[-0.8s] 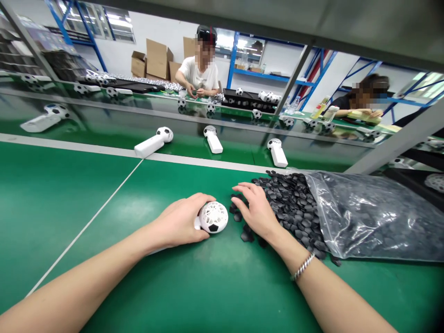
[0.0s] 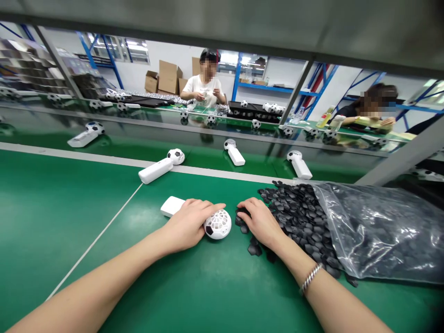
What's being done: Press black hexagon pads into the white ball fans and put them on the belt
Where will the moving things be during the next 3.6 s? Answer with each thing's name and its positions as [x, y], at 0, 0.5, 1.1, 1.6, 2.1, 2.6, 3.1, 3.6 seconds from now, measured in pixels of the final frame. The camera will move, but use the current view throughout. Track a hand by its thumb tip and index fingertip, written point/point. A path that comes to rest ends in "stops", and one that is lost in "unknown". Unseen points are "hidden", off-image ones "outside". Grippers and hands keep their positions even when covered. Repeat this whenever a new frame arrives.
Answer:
white soccer-ball fan: [162, 166] [162, 166] [174, 164] [178, 165] stops
left hand: [199, 224]/[227, 207] [199, 220]/[224, 207] [168, 172]/[156, 158] [164, 180]/[176, 167] [173, 185]/[172, 170] [173, 187]/[172, 172] [176, 187]/[173, 173] [179, 183]/[173, 173]
right hand: [240, 212]/[238, 210] [240, 214]/[237, 211] [241, 213]/[234, 212] [239, 216]/[232, 216] stops

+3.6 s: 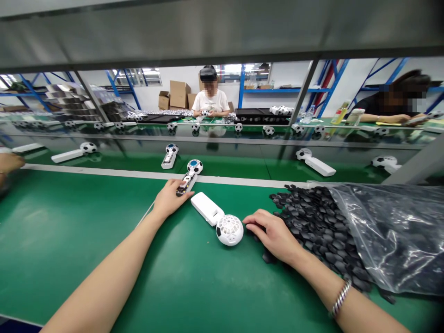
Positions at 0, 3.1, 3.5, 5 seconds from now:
white soccer-ball fan: [189, 178] [164, 148] [178, 144] [125, 112]
left hand: [192, 192]/[186, 183] [163, 144]/[178, 144] [189, 168]/[197, 150] [155, 161]/[154, 120]

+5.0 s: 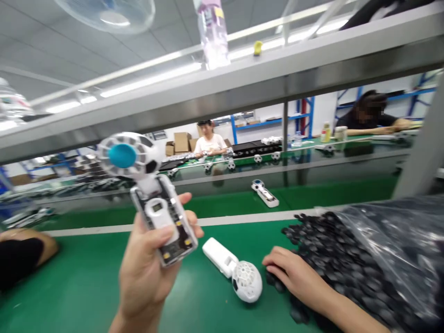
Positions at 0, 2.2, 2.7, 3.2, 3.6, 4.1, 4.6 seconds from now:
white soccer-ball fan: [139, 212] [139, 212] [139, 212] [139, 212] [139, 212] [216, 194] [222, 212]
right hand: [269, 264]/[263, 269] [268, 265]/[263, 268] [269, 265]/[263, 268] [270, 263]/[264, 267] [268, 263]/[263, 266] [269, 266]/[264, 269] [273, 267]/[257, 254]

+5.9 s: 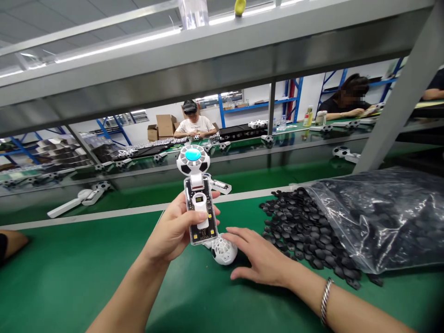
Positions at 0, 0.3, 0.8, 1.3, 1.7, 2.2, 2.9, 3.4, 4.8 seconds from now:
white soccer-ball fan: [221, 248] [221, 248] [221, 248] [221, 248] [221, 248] [215, 239] [215, 236] [218, 235] [221, 233]
white soccer-ball fan: hidden hidden [199, 191] [201, 182] stops
black hexagon pad: hidden hidden hidden hidden hidden hidden [230, 247] [228, 244] [217, 251]
left hand: [209, 212]/[212, 192] [208, 208]/[210, 190] [198, 192]/[202, 187] [199, 181]/[200, 183] [210, 193]/[206, 188] [239, 261]/[229, 226] [233, 256]/[225, 224] [230, 250]/[226, 225] [224, 258]/[229, 229]
right hand: [233, 278]/[223, 236] [230, 267]/[218, 237] [240, 266]/[231, 230] [254, 239]/[252, 234] [255, 235]/[251, 236] [250, 226]/[243, 225] [234, 247]/[232, 247] [232, 245]/[229, 231] [237, 240]/[231, 236]

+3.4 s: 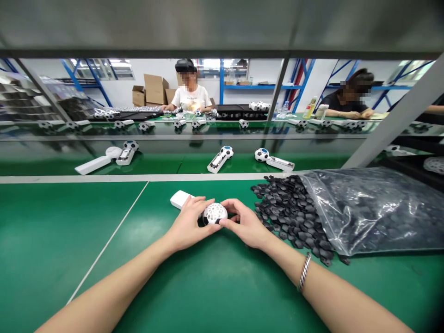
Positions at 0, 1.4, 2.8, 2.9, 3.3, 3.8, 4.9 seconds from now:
white soccer-ball fan: [208, 211] [213, 210] [211, 208] [211, 207] [198, 195] [204, 206] [203, 205]
black hexagon pad: [218, 221] [205, 226] hidden hidden hidden hidden hidden
black hexagon pad: hidden [227, 214] [218, 222] [217, 220] [191, 206] [194, 216] hidden
black hexagon pad: hidden hidden hidden hidden [223, 222] [222, 217] [209, 218]
left hand: [219, 227]/[216, 203] [212, 233]/[220, 206] [222, 226]/[221, 209] [221, 225]/[220, 209] [203, 213]/[200, 195] [202, 224]/[209, 200] [208, 220]/[212, 205]
right hand: [222, 222]/[220, 208] [229, 217]/[222, 213] [220, 221]/[220, 213] [219, 220]/[219, 213] [224, 217]/[223, 213] [223, 221]/[219, 219] [211, 218]/[213, 217]

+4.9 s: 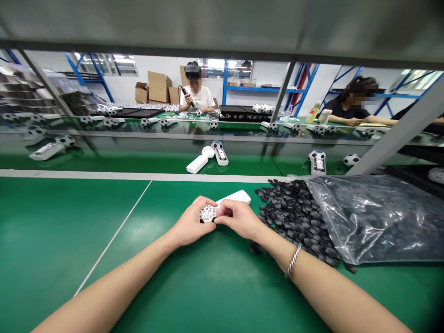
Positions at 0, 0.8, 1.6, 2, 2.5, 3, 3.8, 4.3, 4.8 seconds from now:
white soccer-ball fan: [216, 209] [185, 146] [220, 148] stops
white soccer-ball fan: [201, 160] [201, 160] [227, 161] [205, 193] [214, 212] [218, 225] [217, 224] [219, 225] [222, 223]
black hexagon pad: hidden hidden hidden hidden [244, 215] [245, 214] [245, 218] [238, 230] [232, 230]
left hand: [214, 223]/[217, 207] [180, 149]/[170, 145] [236, 167]/[231, 158] [214, 203]/[214, 185] [223, 227]/[223, 197] [216, 240]/[226, 207] [223, 236]/[227, 206] [229, 238]/[228, 206] [235, 233]/[231, 208]
right hand: [216, 220]/[219, 219] [268, 219]/[264, 210] [268, 215]/[266, 216] [269, 212]/[266, 215] [249, 214]/[244, 217] [249, 218]/[245, 213] [247, 220]/[240, 216] [241, 230]/[234, 228] [237, 231]/[235, 213]

